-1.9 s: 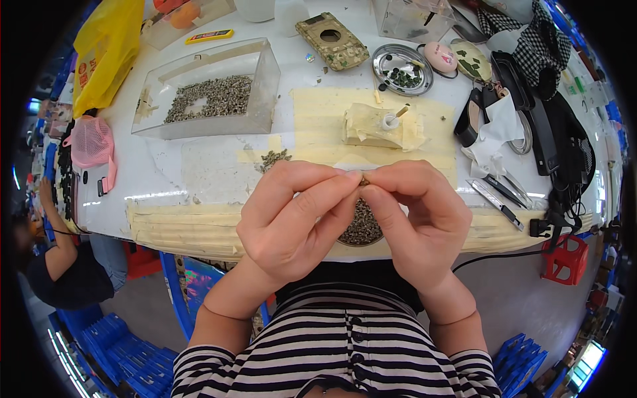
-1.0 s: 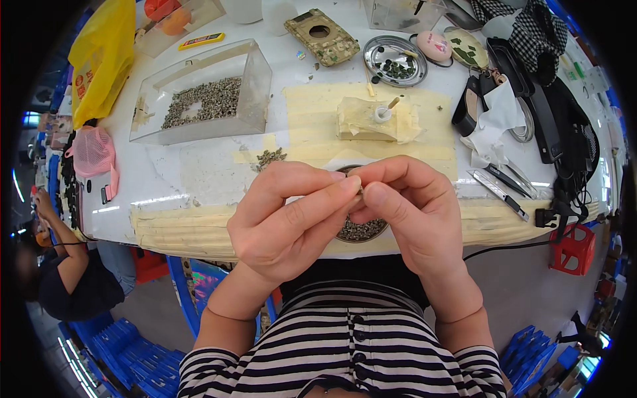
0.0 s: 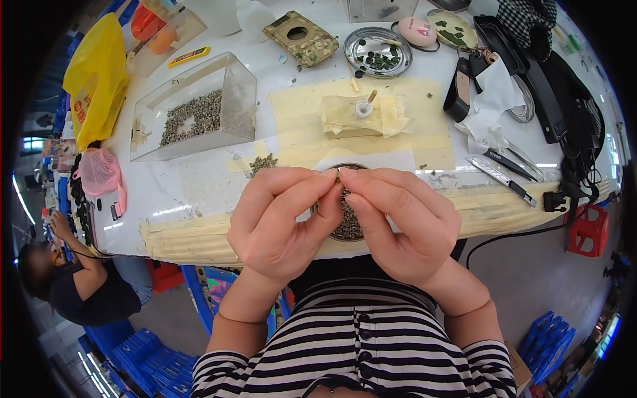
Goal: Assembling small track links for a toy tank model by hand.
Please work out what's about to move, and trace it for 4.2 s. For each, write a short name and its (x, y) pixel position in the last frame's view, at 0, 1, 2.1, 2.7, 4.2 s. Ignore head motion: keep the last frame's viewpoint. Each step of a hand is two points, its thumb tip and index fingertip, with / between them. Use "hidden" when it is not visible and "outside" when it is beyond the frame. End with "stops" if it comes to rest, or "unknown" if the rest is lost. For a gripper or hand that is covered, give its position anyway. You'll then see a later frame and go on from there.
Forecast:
small grey-green track link: (338, 174) (340, 170) (351, 189) (348, 186) (346, 183)
left hand: (332, 186)/(327, 174) (335, 183)/(330, 170) (335, 195)/(337, 184) (337, 190)/(334, 174) (336, 190)/(336, 176)
right hand: (350, 195)/(348, 170) (348, 192)/(355, 180) (359, 180)/(350, 187) (357, 181)/(350, 182) (358, 185)/(350, 183)

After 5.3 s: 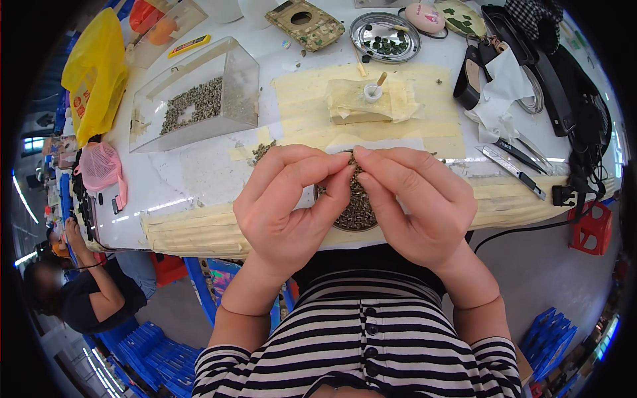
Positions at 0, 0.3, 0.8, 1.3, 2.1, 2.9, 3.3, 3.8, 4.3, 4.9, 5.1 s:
small grey-green track link: (352, 159) (353, 170) (355, 176) (346, 162) (354, 158) (359, 167) (344, 154) (353, 163) (347, 156) (357, 163) (357, 166)
left hand: (342, 169)/(339, 155) (340, 177)/(341, 162) (344, 180)/(342, 169) (344, 169)/(334, 159) (338, 171)/(333, 156) (349, 175)/(341, 157) (339, 164)/(331, 150) (340, 174)/(333, 159) (340, 169)/(331, 154) unknown
right hand: (365, 177)/(363, 151) (362, 181)/(350, 160) (361, 186)/(356, 172) (361, 180)/(348, 166) (366, 169)/(358, 152) (361, 178)/(354, 165) (357, 175)/(348, 153) (357, 176)/(351, 155) (360, 173)/(350, 148) (366, 173)/(353, 159) (374, 163)/(356, 157)

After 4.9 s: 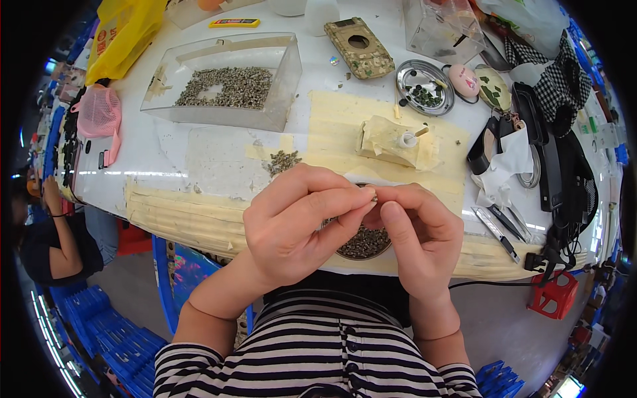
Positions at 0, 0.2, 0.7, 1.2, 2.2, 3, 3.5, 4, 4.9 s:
small grey-green track link: (374, 197) (375, 200) (364, 188) (372, 198) (371, 192) (352, 194) (343, 195) (344, 193) (365, 202)
right hand: (380, 209)/(371, 192) (391, 202)/(375, 192) (375, 209)/(376, 187) (373, 210)/(373, 192) (379, 208)/(380, 188) (365, 214)/(373, 186) (361, 216)/(366, 188) (357, 220)/(367, 189) (366, 220)/(371, 198)

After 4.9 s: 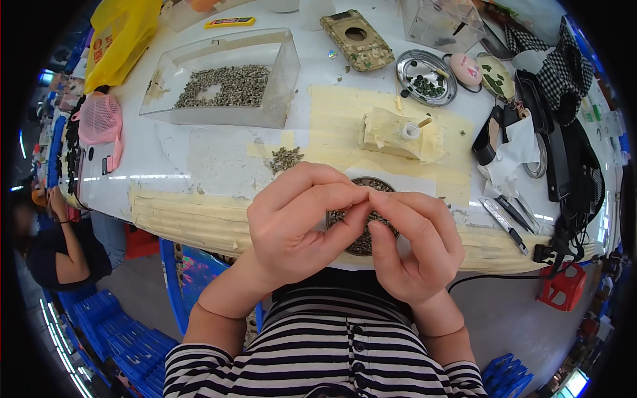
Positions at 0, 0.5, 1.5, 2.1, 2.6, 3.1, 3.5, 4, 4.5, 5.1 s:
small grey-green track link: (369, 196) (373, 194) (353, 222) (272, 179) hidden hidden hidden hidden hidden hidden
small grey-green track link: hidden hidden hidden hidden hidden hidden hidden (299, 166) (350, 197) (369, 216)
left hand: (360, 201)/(362, 187) (359, 200)/(363, 188) (340, 226)/(344, 214) (266, 191)/(263, 178) (304, 202)/(307, 185) (296, 194)/(291, 183) (292, 169)/(289, 161) (290, 171)/(287, 164) (344, 203)/(344, 182) (361, 229)/(359, 208)
right hand: (371, 215)/(375, 192) (376, 210)/(379, 186) (378, 216)/(383, 194) (398, 217)/(403, 197) (397, 214)/(402, 194) (394, 215)/(399, 195) (391, 214)/(397, 196) (388, 215)/(392, 195) (372, 220)/(381, 206) (375, 215)/(383, 208)

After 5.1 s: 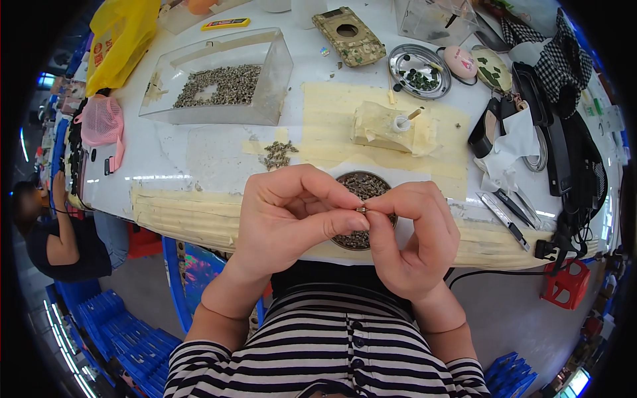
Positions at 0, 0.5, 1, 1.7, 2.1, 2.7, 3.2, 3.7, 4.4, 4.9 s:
small grey-green track link: (361, 210) (366, 209) (363, 200) (364, 175) (351, 176) (353, 179) (355, 181) (356, 180) (356, 181) hidden
glue applicator needle with tan handle: (413, 115) (413, 115) (413, 115) (413, 115) (417, 118) (430, 123) (415, 166) (405, 165) stops
left hand: (353, 223)/(351, 201) (354, 217)/(359, 198) (349, 206)/(355, 190) (348, 180)/(354, 165) (338, 183)/(341, 169) (339, 187)/(342, 171) (343, 188)/(344, 175) stops
right hand: (367, 208)/(375, 202) (371, 206)/(379, 204) (371, 204)/(374, 188) (443, 132)/(450, 112) (426, 128)/(435, 120) (432, 131)/(443, 125) (417, 168)/(421, 157) (404, 166)/(408, 160) (402, 167)/(411, 166) (406, 164)/(415, 166)

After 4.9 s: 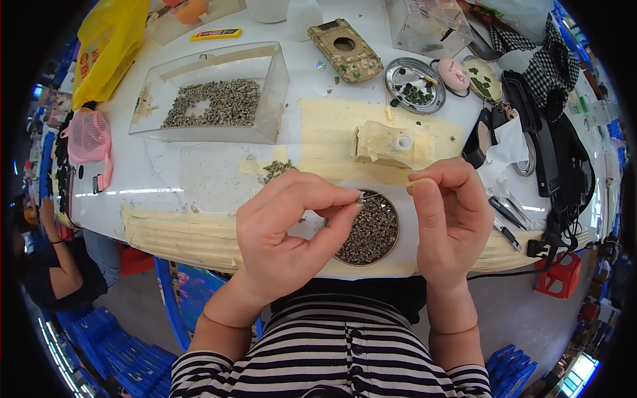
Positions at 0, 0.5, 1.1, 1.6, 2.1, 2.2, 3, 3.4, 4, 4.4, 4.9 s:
small grey-green track link: hidden hidden (352, 199) (360, 203) (356, 202) (359, 207) (363, 208) (358, 202) (359, 202) (362, 211) (363, 210)
glue applicator needle with tan handle: (411, 184) (414, 184) (417, 139) stops
right hand: (409, 183)/(416, 184) (415, 184)/(421, 181) (422, 168)/(432, 152) (363, 213)/(366, 202) (360, 220)/(362, 199) (357, 225)/(360, 205) (359, 224)/(364, 206) (363, 220)/(367, 198) (364, 222)/(369, 199) (361, 225)/(371, 210) (358, 226)/(365, 207)

